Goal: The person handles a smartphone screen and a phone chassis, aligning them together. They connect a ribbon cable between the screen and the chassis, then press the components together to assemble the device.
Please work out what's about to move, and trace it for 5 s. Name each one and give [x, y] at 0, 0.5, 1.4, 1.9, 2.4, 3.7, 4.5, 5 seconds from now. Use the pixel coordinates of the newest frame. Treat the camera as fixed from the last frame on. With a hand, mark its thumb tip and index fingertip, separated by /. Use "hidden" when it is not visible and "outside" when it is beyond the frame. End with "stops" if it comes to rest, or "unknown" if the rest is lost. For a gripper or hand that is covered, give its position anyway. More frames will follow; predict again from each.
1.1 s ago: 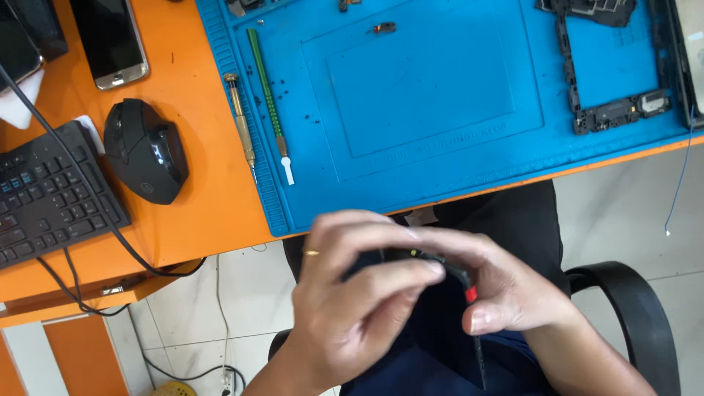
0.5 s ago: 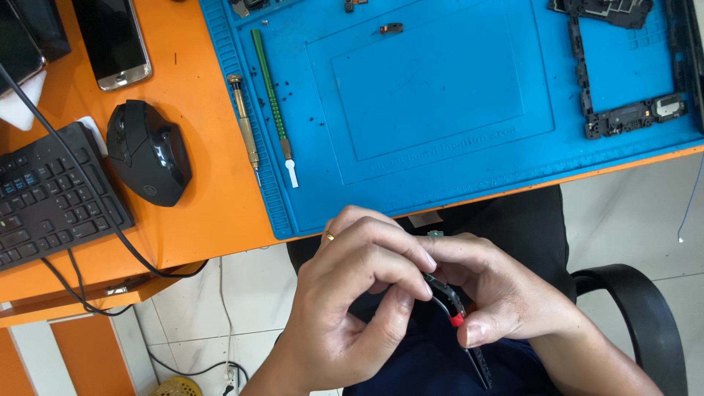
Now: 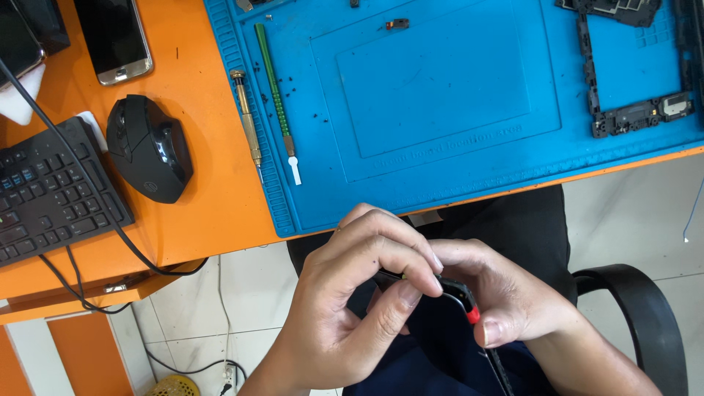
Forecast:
black smartphone screen and chassis assembly: [449, 311] [443, 306] [449, 320] [458, 302] [425, 272] [395, 271] [394, 285] [484, 303]
left hand: [421, 283]/[435, 296] [412, 289]/[425, 305] [438, 324]/[431, 294] [455, 314]/[458, 273] [403, 244]/[407, 235] [284, 234]/[289, 223] [291, 248]/[291, 234] [441, 286]/[427, 254]
right hand: [484, 338]/[395, 288] [455, 356]/[401, 255] [484, 391]/[427, 262] [486, 350]/[406, 280] [445, 284]/[413, 265] [481, 323]/[462, 284] [485, 339]/[466, 305] [518, 370]/[411, 205]

